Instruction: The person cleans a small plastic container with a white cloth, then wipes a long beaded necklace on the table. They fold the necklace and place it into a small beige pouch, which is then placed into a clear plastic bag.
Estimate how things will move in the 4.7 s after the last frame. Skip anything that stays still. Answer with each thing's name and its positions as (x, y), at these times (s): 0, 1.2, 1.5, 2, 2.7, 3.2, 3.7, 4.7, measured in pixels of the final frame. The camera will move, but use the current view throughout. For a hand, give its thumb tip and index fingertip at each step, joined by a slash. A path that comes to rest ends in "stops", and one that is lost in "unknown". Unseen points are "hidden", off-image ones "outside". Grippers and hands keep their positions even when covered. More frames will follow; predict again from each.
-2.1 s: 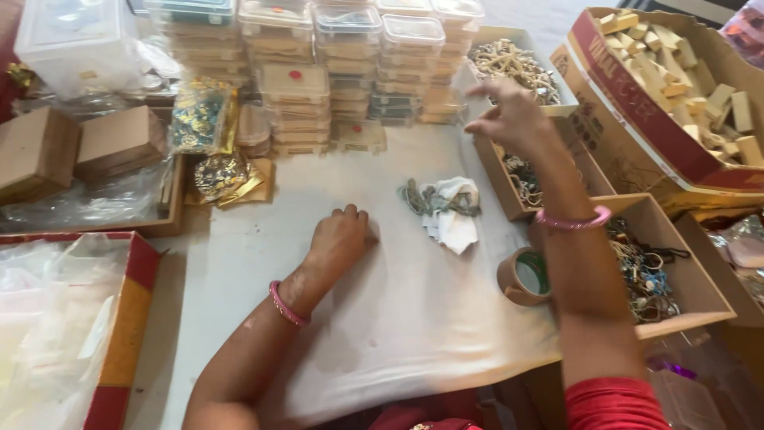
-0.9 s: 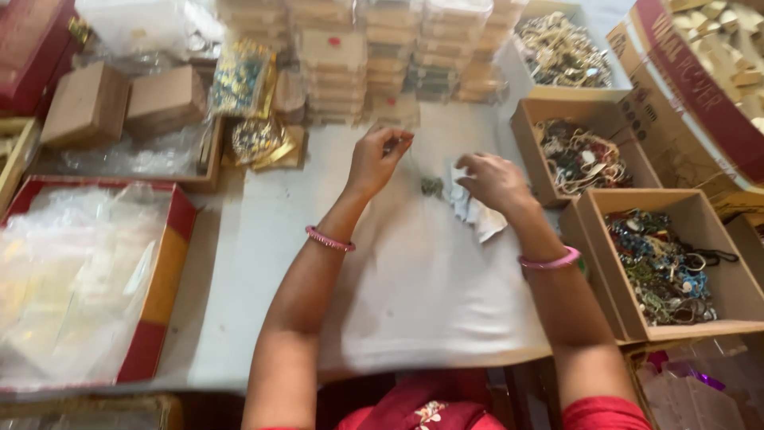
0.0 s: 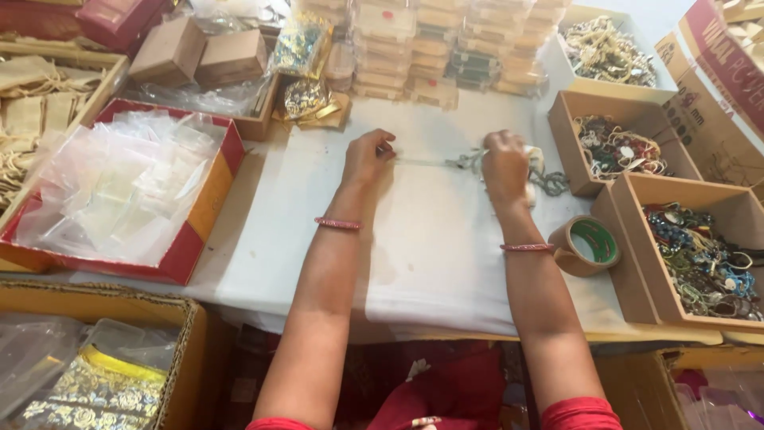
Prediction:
white cloth: (525, 170) (509, 151) (445, 155) (485, 123) (494, 126) (464, 127) (441, 115) (405, 144)
long green beaded necklace: (439, 162) (384, 155) (357, 150) (406, 159) (418, 150) (404, 152) (417, 156) (438, 157)
left hand: (393, 154)/(392, 139) (402, 154)/(417, 143) (398, 161)/(402, 161) (389, 147)/(388, 146) (378, 157)/(375, 144) (375, 162)/(367, 150) (400, 166)/(389, 153) (379, 161)/(370, 155)
right hand: (482, 150)/(482, 148) (484, 155)/(474, 144) (426, 179)/(419, 168) (471, 147)/(459, 128) (466, 142)/(469, 124) (431, 144)/(439, 127) (423, 140)/(428, 125) (389, 165)/(392, 158)

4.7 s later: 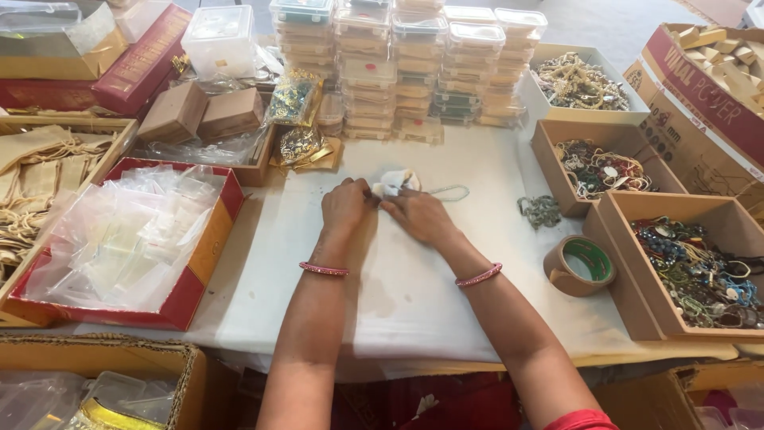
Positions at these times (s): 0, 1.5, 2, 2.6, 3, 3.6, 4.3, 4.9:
white cloth: (396, 183) (452, 160) (441, 192) (409, 173) (471, 171) (437, 174) (423, 194) (399, 178)
long green beaded necklace: (432, 193) (413, 200) (401, 203) (403, 193) (413, 196) (403, 200) (400, 200) (424, 191)
left hand: (376, 200)/(368, 195) (376, 190)/(372, 183) (356, 197)/(356, 193) (372, 196)/(370, 195) (374, 202)/(367, 198) (371, 194)/(362, 193) (369, 198)/(373, 197) (373, 194)/(365, 193)
right hand: (384, 203)/(388, 196) (439, 177)/(442, 174) (442, 188)/(455, 199) (395, 204)/(398, 189) (442, 184)/(453, 183) (426, 187)/(436, 195) (416, 190)/(433, 201) (386, 218)/(389, 198)

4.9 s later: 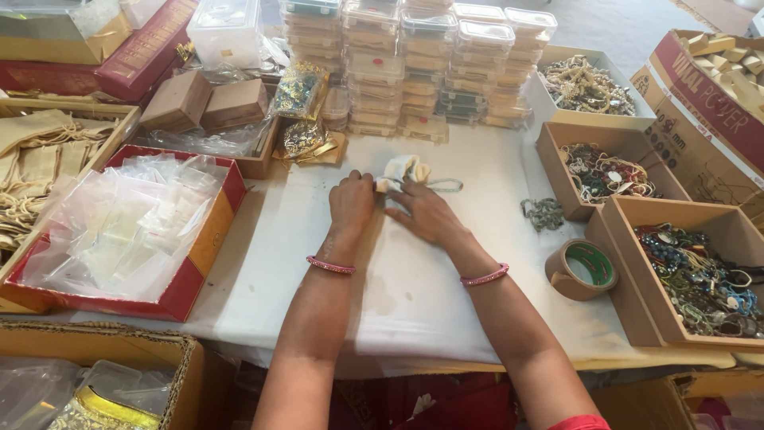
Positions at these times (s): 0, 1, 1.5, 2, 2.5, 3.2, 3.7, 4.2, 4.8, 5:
white cloth: (403, 172) (428, 169) (443, 149) (451, 168) (410, 173) (419, 189) (468, 169) (424, 166) (403, 170) (436, 165)
long green beaded necklace: (427, 186) (401, 196) (407, 194) (409, 195) (394, 196) (397, 196) (410, 192) (398, 188) (432, 187) (401, 196)
left hand: (377, 187)/(368, 186) (377, 191)/(369, 186) (377, 191)/(367, 182) (379, 191)/(369, 186) (381, 193)/(370, 184) (377, 193)/(382, 195) (369, 191)/(364, 192) (380, 193)/(378, 196) (383, 193)/(377, 187) (375, 190)/(370, 185)
right hand: (389, 211)/(392, 192) (411, 193)/(415, 186) (425, 182)/(432, 167) (429, 185)/(437, 181) (409, 194)/(411, 189) (411, 191)/(433, 202) (442, 178)/(457, 186) (403, 192)/(411, 179) (390, 202)/(390, 187) (415, 186)/(420, 177)

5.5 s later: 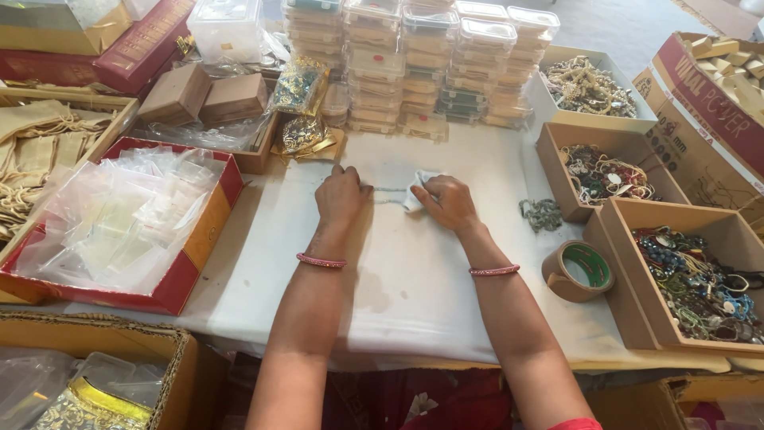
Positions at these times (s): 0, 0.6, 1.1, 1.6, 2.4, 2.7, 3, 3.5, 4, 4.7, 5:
white cloth: (419, 189) (397, 167) (474, 158) (445, 183) (472, 170) (432, 154) (421, 173) (430, 170) (481, 166) (472, 175) (417, 176)
long green beaded necklace: (390, 195) (423, 184) (411, 193) (407, 194) (410, 193) (401, 196) (392, 195) (402, 193) (417, 196) (409, 197) (392, 195)
left hand: (369, 188)/(355, 183) (374, 190)/(364, 187) (367, 191)/(358, 186) (370, 188)/(374, 186) (369, 191)/(362, 188) (373, 191)/(361, 183) (367, 189)/(357, 186) (387, 197)/(385, 185) (379, 190)/(368, 191) (367, 191)/(361, 184) (364, 189)/(363, 171)
right hand: (415, 189)/(428, 198) (385, 207)/(390, 187) (449, 176)/(460, 175) (430, 181)/(442, 194) (439, 185)/(454, 182) (416, 184)/(424, 171) (402, 199)/(408, 185) (416, 190)/(418, 184) (452, 183)/(465, 179) (441, 182)/(456, 189) (416, 193)/(421, 193)

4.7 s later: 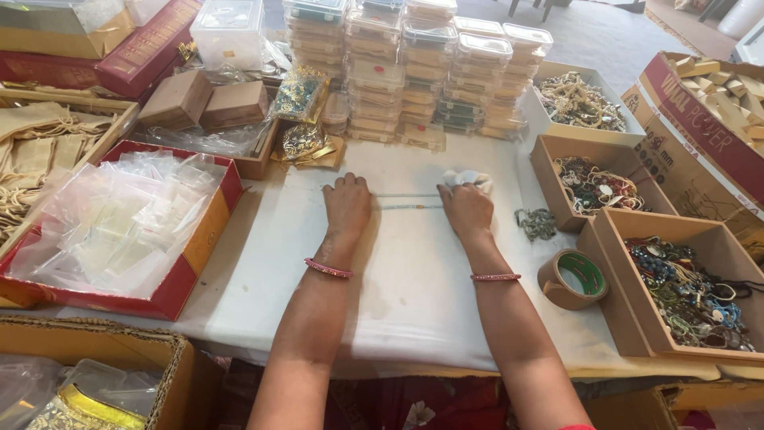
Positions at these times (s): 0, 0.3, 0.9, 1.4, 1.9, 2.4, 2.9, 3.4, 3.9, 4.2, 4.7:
white cloth: (468, 180) (415, 180) (452, 168) (454, 174) (395, 181) (473, 176) (423, 178) (418, 172) (411, 192) (402, 179) (403, 183)
long green beaded necklace: (407, 201) (390, 199) (403, 200) (402, 197) (421, 196) (403, 196) (393, 197) (396, 195) (399, 198) (439, 193) (438, 195)
left hand: (366, 195)/(360, 188) (363, 192)/(362, 175) (374, 197)/(366, 192) (368, 195)/(361, 191) (362, 193)/(355, 186) (357, 190)/(351, 186) (367, 195)/(357, 187) (388, 186)/(386, 179) (398, 187)/(395, 181) (392, 189)/(392, 181) (391, 189)/(390, 180)
right hand: (438, 187)/(453, 194) (415, 197)/(419, 197) (430, 182)/(443, 186) (432, 192)/(440, 189) (389, 221)/(391, 202) (440, 188)/(455, 189) (404, 200)/(408, 189) (422, 194)/(421, 157) (426, 202)/(413, 186) (402, 211)/(396, 173) (393, 212)/(394, 174)

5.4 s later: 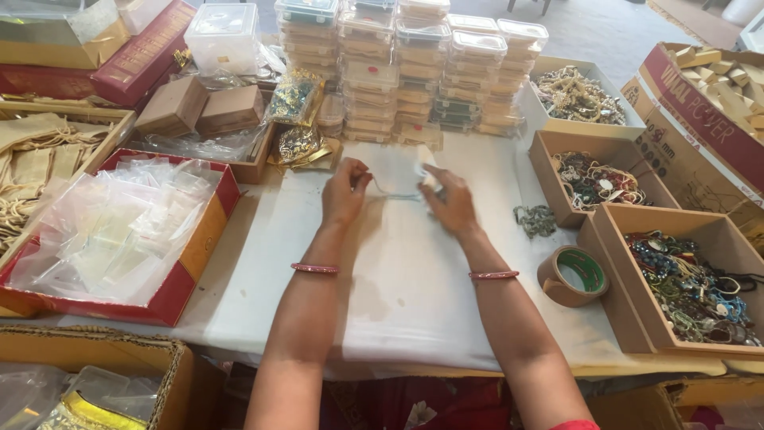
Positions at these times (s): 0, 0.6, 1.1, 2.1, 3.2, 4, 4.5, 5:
white cloth: (427, 170) (405, 184) (443, 172) (439, 174) (460, 160) (407, 187) (478, 173) (455, 170)
long green beaded necklace: (394, 195) (397, 199) (408, 190) (409, 192) (420, 185) (442, 197) (419, 197) (407, 195)
left hand: (371, 176)/(363, 170) (399, 189)/(394, 181) (384, 177)/(378, 174) (395, 182)/(390, 179) (389, 172)/(385, 175) (376, 198)/(363, 192) stops
right hand: (421, 187)/(424, 167) (410, 199)/(401, 180) (439, 182)/(435, 169) (431, 190)/(428, 171) (461, 175)/(451, 161) (411, 212)/(389, 199) (467, 194)/(460, 176) (435, 195)/(440, 172)

